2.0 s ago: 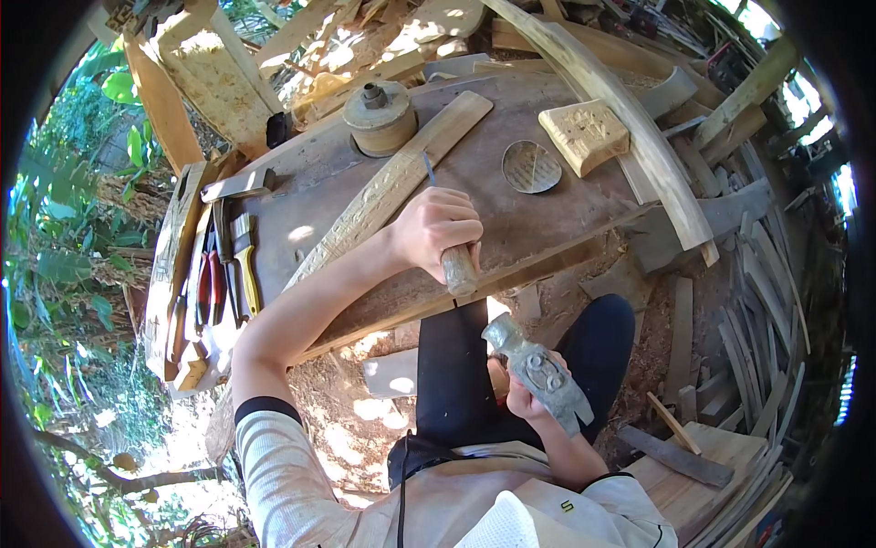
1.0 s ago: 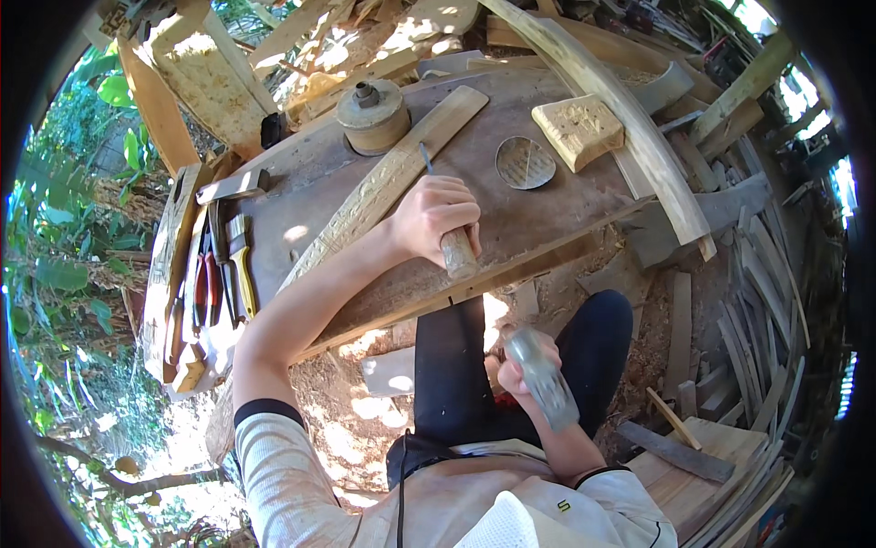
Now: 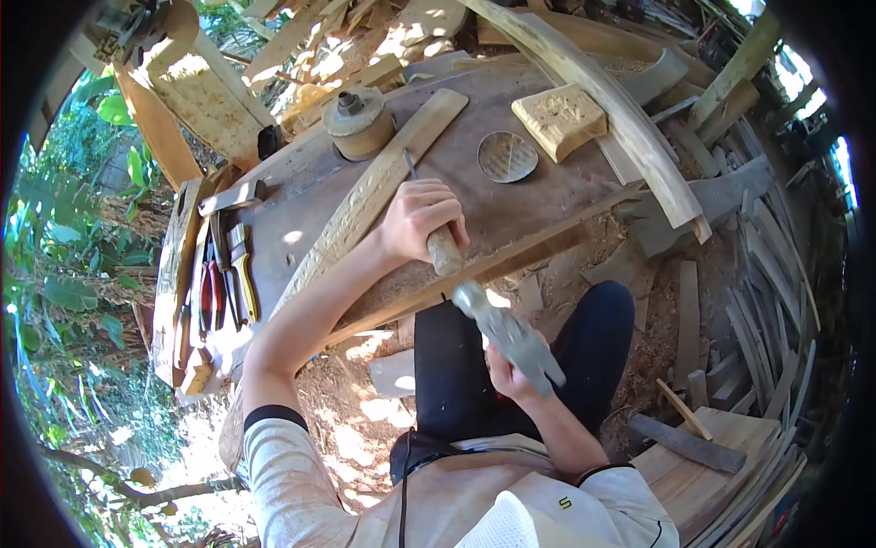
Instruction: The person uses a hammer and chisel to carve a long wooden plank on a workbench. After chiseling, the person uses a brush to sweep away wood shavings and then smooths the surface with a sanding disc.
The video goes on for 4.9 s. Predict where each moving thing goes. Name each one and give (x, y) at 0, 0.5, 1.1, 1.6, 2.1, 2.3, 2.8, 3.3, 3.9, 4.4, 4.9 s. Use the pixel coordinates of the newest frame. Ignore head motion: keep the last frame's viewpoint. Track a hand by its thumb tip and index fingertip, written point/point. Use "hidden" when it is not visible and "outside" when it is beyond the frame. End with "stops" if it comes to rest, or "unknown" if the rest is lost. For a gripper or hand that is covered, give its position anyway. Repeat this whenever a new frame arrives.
claw hammer with wooden handle: (509, 345) (517, 342) (537, 324) (537, 319) (502, 369) (490, 369) (502, 345) (526, 362) (495, 322) (502, 351) (530, 344)
chisel with wooden handle: (431, 216) (418, 218) (402, 218) (411, 224) (414, 219) (413, 219) (414, 223) (425, 222) (430, 217) (438, 212) (448, 196)
left hand: (459, 236)/(445, 228) (447, 221)/(431, 226) (431, 209)/(417, 215) (440, 228)/(422, 231) (442, 224)/(424, 224) (440, 222)/(423, 222) (445, 228)/(424, 228) (451, 228)/(434, 232) (457, 221)/(438, 224) (465, 223)/(450, 223) (477, 215)/(461, 209)
right hand: (485, 344)/(484, 337) (493, 349)/(496, 338) (521, 328)/(516, 322) (524, 325)/(518, 321) (473, 364)/(481, 345) (462, 351)/(476, 332) (467, 343)/(474, 324) (486, 346)/(491, 340) (482, 339)/(478, 336) (473, 345)/(483, 329) (511, 347)/(511, 340)

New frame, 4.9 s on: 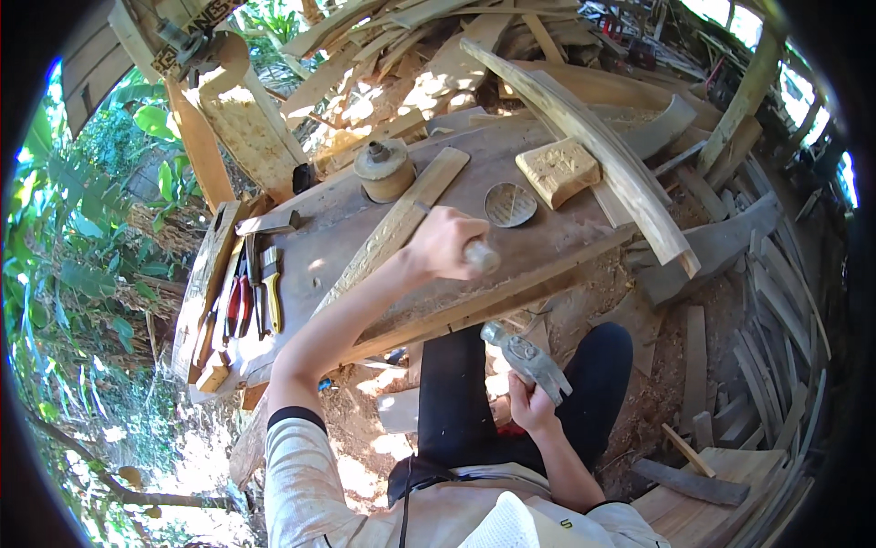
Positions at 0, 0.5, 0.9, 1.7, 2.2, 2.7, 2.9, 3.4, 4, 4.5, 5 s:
claw hammer with wooden handle: (526, 373) (552, 369) (553, 369) (571, 381) (556, 370) (561, 371) (551, 369) (542, 343) (558, 361) (553, 342) (551, 342)
chisel with wooden handle: (456, 238) (468, 258) (465, 254) (461, 236) (461, 238) (466, 238) (464, 238) (464, 240) (468, 241) (363, 174) (359, 176)
left hand: (481, 256)/(467, 251) (492, 284)/(487, 270) (495, 278)/(486, 270) (486, 256)/(476, 244) (485, 255)/(475, 243) (491, 259)/(480, 249) (492, 262)/(484, 250) (494, 267)/(483, 254) (499, 266)/(489, 255) (370, 156)/(364, 173) (363, 155)/(351, 168)
right hand: (508, 375)/(508, 369) (531, 374)/(529, 368) (534, 373)/(533, 366) (542, 376)/(539, 376) (526, 356)/(525, 359) (516, 343)/(517, 348) (513, 344)/(511, 356) (521, 340)/(522, 353) (528, 347)/(528, 346) (540, 344)/(536, 350) (539, 344)/(533, 351)

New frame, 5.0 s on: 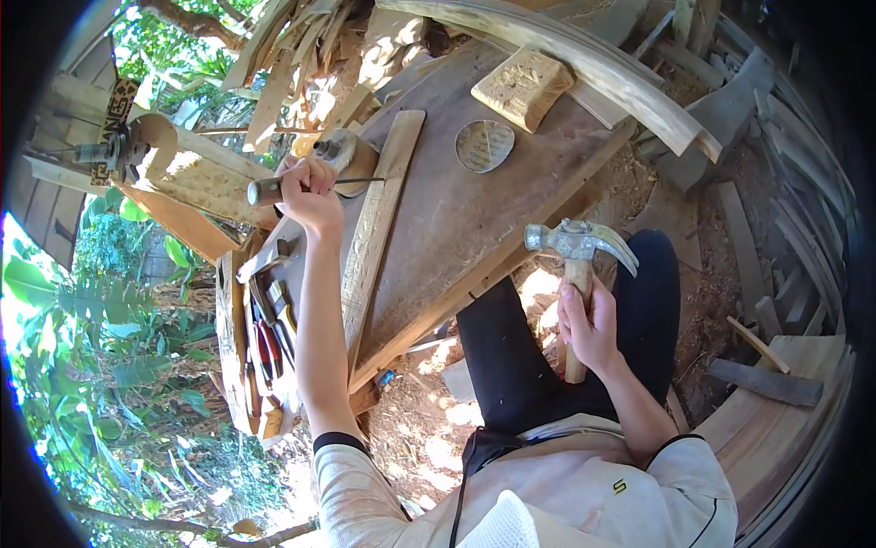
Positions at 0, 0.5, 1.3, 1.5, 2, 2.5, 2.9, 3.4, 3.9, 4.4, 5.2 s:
claw hammer with wooden handle: (578, 281) (571, 282) (556, 251) (520, 128) outside (357, 1) (360, 20) (524, 65) (659, 262) (645, 268) (629, 272)
chisel with wooden handle: (309, 186) (312, 162) (350, 111) (347, 110) (351, 109) (354, 111) (357, 112) (344, 121) (336, 127) (375, 113) (368, 112)
left hand: (303, 165)/(299, 183) (292, 135)/(311, 136) (331, 60)/(348, 65) (326, 65)/(341, 77) (326, 67)/(343, 75) (334, 69)/(350, 78) (338, 70)/(352, 84) (320, 65)/(339, 83) (305, 77)/(323, 70) (385, 73)/(387, 66) (371, 69)/(376, 70)
right hand: (565, 289)/(562, 297) (559, 288)/(558, 296) (553, 255)/(541, 261) (511, 131)/(504, 145) outside (289, 18)/(344, 6) (307, 9)/(359, 7) (514, 54)/(508, 69) (660, 250)/(644, 248) (644, 257)/(631, 257) (626, 260)/(620, 268)

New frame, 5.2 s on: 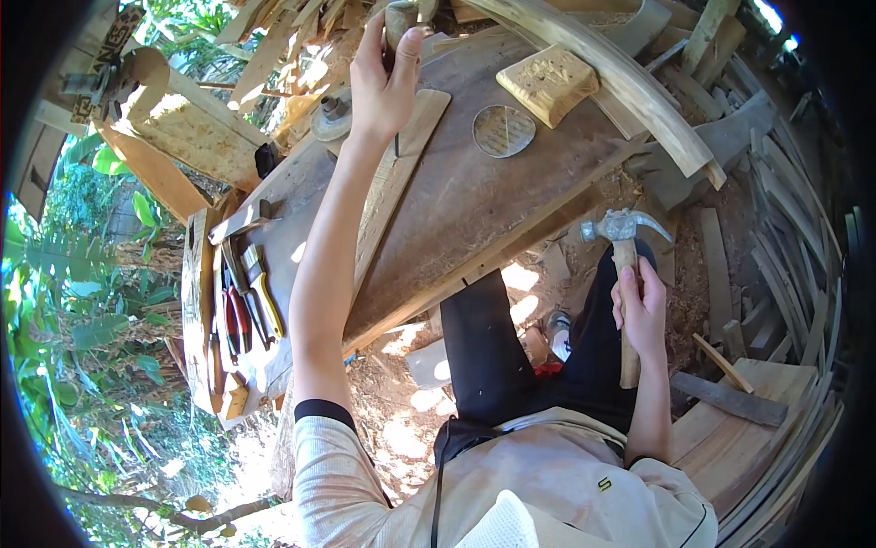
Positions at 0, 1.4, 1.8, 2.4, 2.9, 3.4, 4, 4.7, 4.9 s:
claw hammer with wooden handle: (627, 278) (558, 71) (560, 80) (578, 146) (604, 154) (608, 158) (622, 132) (584, 141) (539, 118)
chisel with wooden handle: (398, 73) (433, 70) (430, 70) (415, 70) (409, 68) (406, 67) (430, 67) (439, 76) (445, 83)
left hand: (415, 28)/(416, 31) (459, 56)/(439, 63) (456, 57)/(439, 65) (440, 50)/(435, 67) (428, 45)/(423, 63) (424, 42)/(423, 54) (451, 56)/(438, 70) (460, 68)/(444, 76) (466, 73)/(448, 77)
right hand: (626, 266)/(617, 274) (565, 4)/(552, 16) (553, 15)/(547, 44) (563, 11)/(546, 32) (586, 2)/(567, 43) (589, 10)/(573, 53) outside/(603, 11) (563, 36)/(545, 75) (520, 59)/(506, 88)

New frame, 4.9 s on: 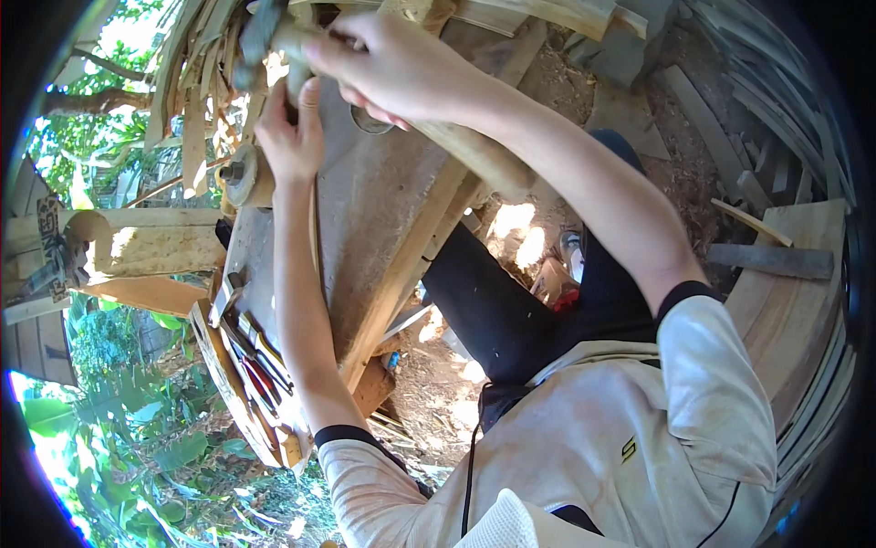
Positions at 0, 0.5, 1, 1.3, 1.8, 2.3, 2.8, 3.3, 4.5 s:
claw hammer with wooden handle: (370, 82) (448, 86) (425, 96) (390, 136) (602, 196) (623, 214) (625, 210) stops
chisel with wooden handle: (297, 99) (283, 102) (286, 110) (275, 118) (168, 180) (279, 228) (286, 234) (296, 228) (292, 225)
left hand: (306, 79)/(300, 90) (291, 82)/(295, 89) (296, 88)/(300, 91) (273, 97)/(282, 100) (194, 145)/(197, 165) (299, 203)/(289, 217) (297, 203)/(286, 206) (315, 201)/(302, 202) (312, 191)/(298, 199)
right hand: (302, 51)/(326, 76) outside/(369, 10) (336, 2)/(344, 38) (395, 145)/(407, 157) (590, 191)/(585, 194) (614, 198)/(611, 205) (619, 193)/(612, 199) stops

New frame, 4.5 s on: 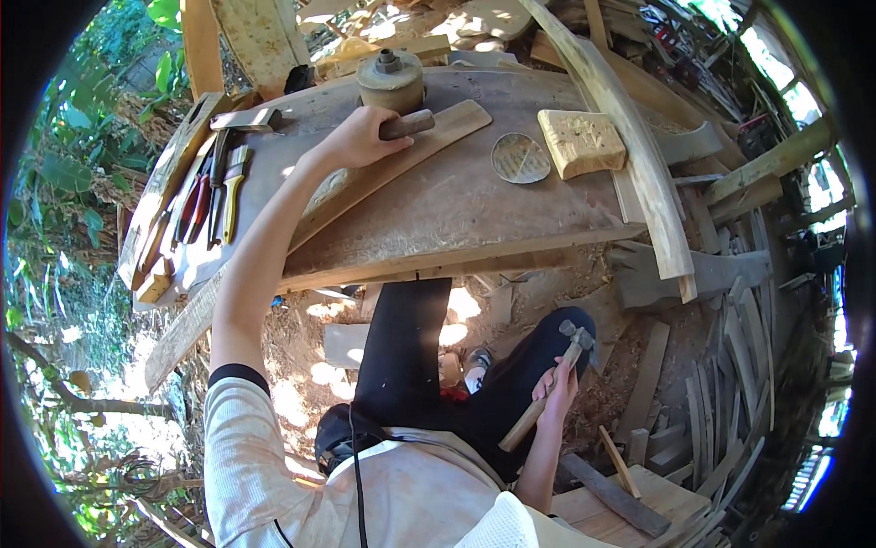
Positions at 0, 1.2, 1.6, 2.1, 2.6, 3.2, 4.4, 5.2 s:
claw hammer with wooden handle: (560, 373) (556, 376) (556, 374) (556, 375) (555, 374) (556, 376) (563, 372) (553, 325)
chisel with wooden handle: (367, 141) (365, 138) (365, 136) (370, 140) (364, 141) (370, 125) (475, 183) (473, 181)
left hand: (410, 142)/(391, 132) (403, 137)/(385, 128) (406, 135)/(386, 124) (403, 140)/(396, 130) (397, 137)/(406, 114) (396, 118)/(404, 94) (514, 210)/(491, 194) (497, 210)/(482, 201)
right hand: (569, 361)/(558, 359) (569, 362)/(556, 360) (567, 362)/(556, 360) (565, 361)/(555, 359) (567, 361)/(555, 358) (569, 362)/(557, 358) (569, 364)/(563, 358) (543, 332)/(555, 318)

